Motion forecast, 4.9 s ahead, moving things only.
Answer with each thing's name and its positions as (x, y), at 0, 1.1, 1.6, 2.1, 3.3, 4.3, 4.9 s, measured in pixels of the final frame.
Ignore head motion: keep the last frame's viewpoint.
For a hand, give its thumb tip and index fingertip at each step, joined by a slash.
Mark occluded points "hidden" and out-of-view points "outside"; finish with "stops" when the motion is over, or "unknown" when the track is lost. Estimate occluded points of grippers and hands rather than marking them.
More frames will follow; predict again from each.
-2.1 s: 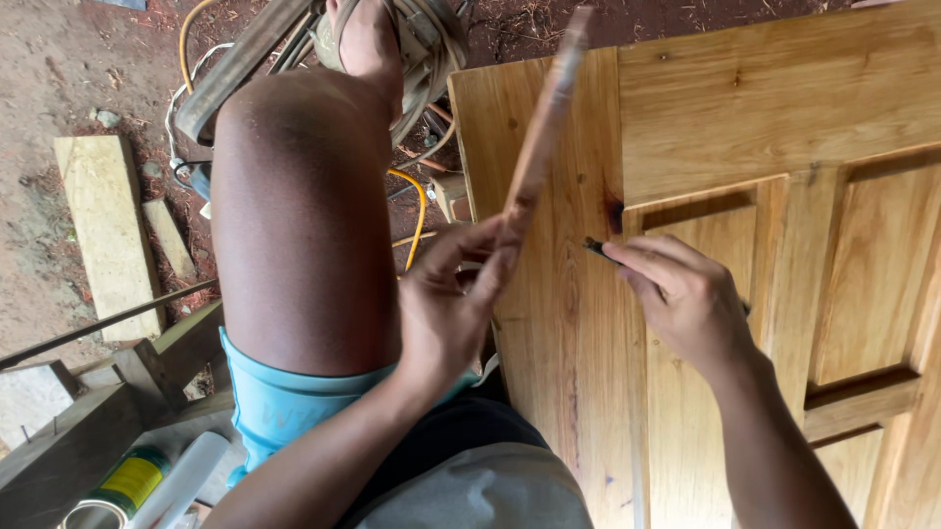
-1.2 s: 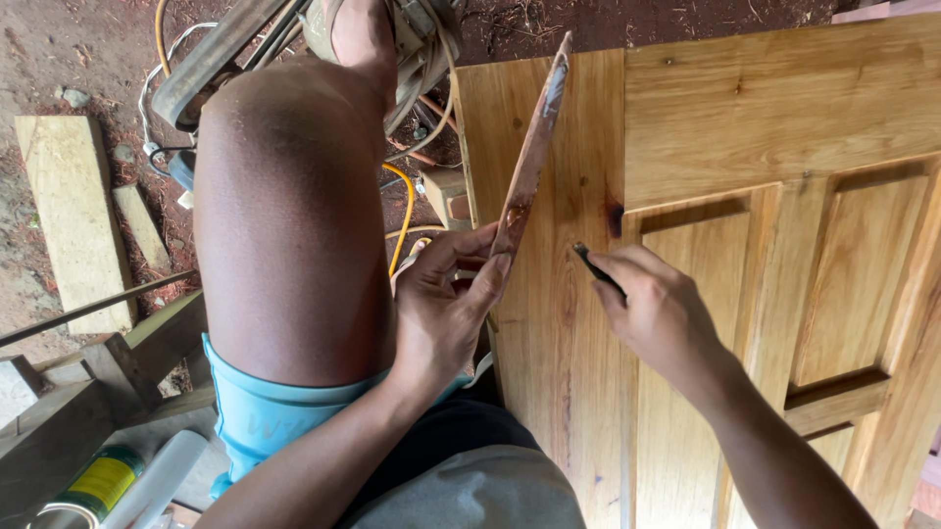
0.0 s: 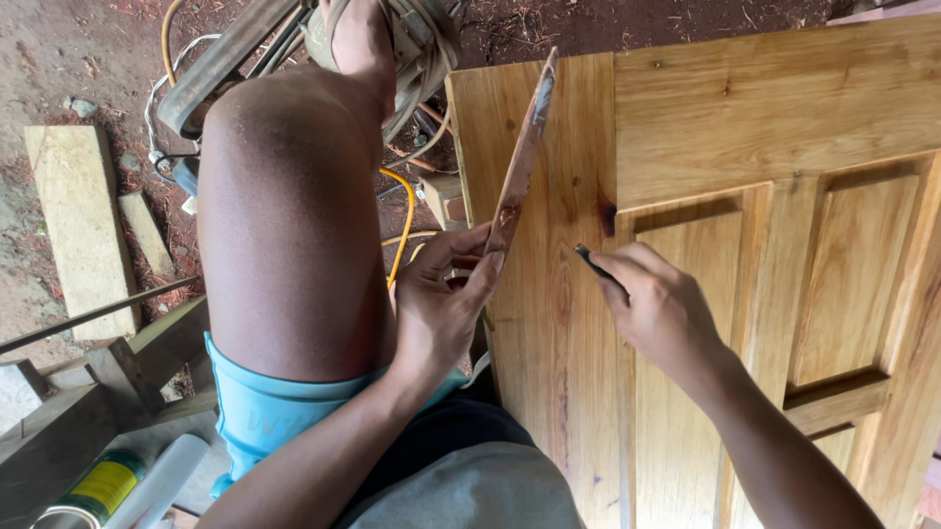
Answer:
thin wooden board with putty: (523, 156) (584, 198) (590, 203) (524, 177) (542, 185) (527, 173) (521, 173)
black-handled chisel: (623, 294) (609, 320) (620, 324) (666, 292) (663, 302) (631, 384) (671, 295)
left hand: (500, 256)/(492, 232) (527, 290)/(529, 266) (533, 291)/(535, 265) (507, 269)/(497, 241) (516, 279)/(508, 252) (504, 270)/(497, 242) (499, 274)/(489, 245)
right hand: (600, 281)/(587, 266) (580, 298)/(569, 280) (592, 303)/(581, 287) (619, 290)/(597, 284) (617, 298)/(596, 296) (589, 333)/(581, 317) (622, 293)/(601, 288)

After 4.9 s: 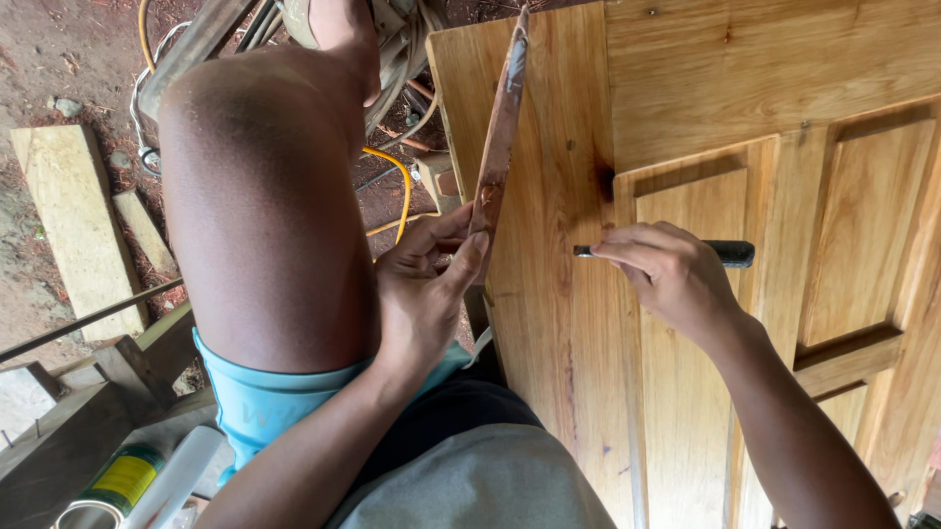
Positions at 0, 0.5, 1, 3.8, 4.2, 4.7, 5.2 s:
thin wooden board with putty: (500, 132) (501, 136) (502, 136) hidden outside outside outside
black-handled chisel: (665, 253) (667, 269) (667, 280) (686, 235) (647, 157) (660, 165) (679, 168)
left hand: (483, 240)/(472, 211) (484, 239)/(473, 211) (486, 241)/(475, 211) outside outside outside outside
right hand: (614, 255)/(593, 251) (615, 271)/(595, 268) (617, 281)/(596, 274) (645, 222)/(637, 194) (601, 173)/(572, 157) (620, 182)/(575, 164) (633, 174)/(588, 171)

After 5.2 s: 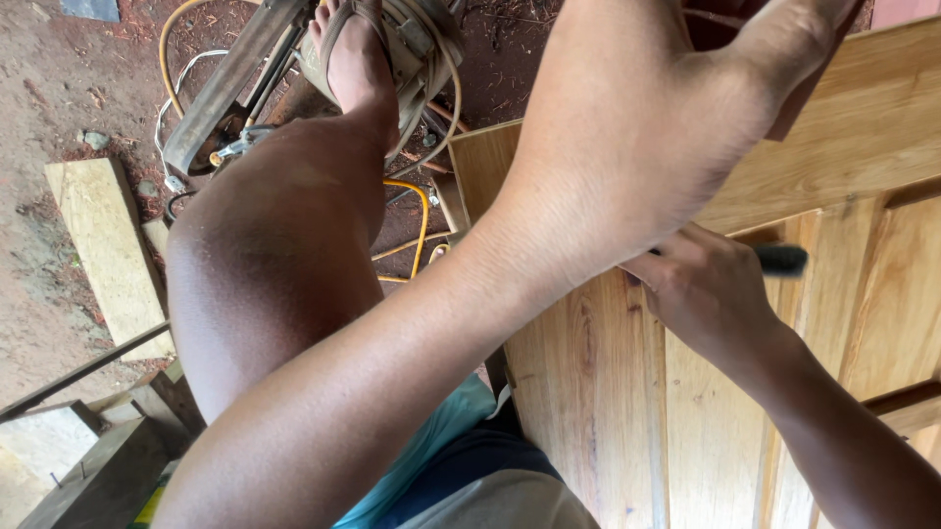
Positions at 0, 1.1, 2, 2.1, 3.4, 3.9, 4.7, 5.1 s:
thin wooden board with putty: (809, 81) (731, 24) (737, 32) (738, 34) (759, 59) (763, 47) (899, 3) outside
black-handled chisel: (713, 257) (709, 265) (710, 276) (708, 280) (689, 299) (645, 308) (769, 299) (852, 252)
left hand: outside/(792, 24) outside/(785, 54) outside/(801, 32) (844, 4)/(764, 69) (851, 36)/(787, 91) (832, 41)/(795, 79) (760, 124)/(736, 137) (751, 178)/(742, 188)
right hand: (663, 257)/(615, 254) (640, 273)/(609, 264) (636, 280)/(604, 272) (637, 289)/(603, 277) (633, 304)/(612, 293) (629, 303)/(608, 271) (723, 288)/(732, 245) (812, 221)/(857, 177)

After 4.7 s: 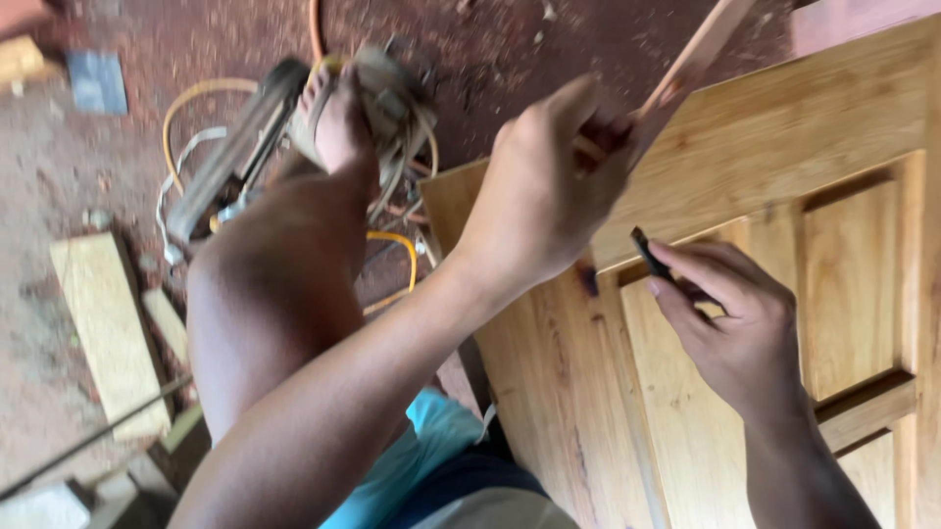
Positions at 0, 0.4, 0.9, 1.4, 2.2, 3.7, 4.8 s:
thin wooden board with putty: (697, 56) (766, 60) (725, 125) (687, 114) (681, 102) outside outside
black-handled chisel: (688, 287) (729, 236) (704, 287) (653, 297) (610, 381) (713, 151) (522, 174)
left hand: (634, 144)/(614, 154) (645, 186)/(636, 194) (628, 186)/(648, 186) (634, 166)/(646, 157) (630, 157)/(635, 152) (612, 101)/(613, 104) outside
right hand: (652, 282)/(651, 244) (699, 216)/(716, 177) (659, 265)/(653, 240) (609, 312)/(563, 304) (568, 340)/(558, 308) (680, 114)/(691, 77) (600, 159)/(611, 167)

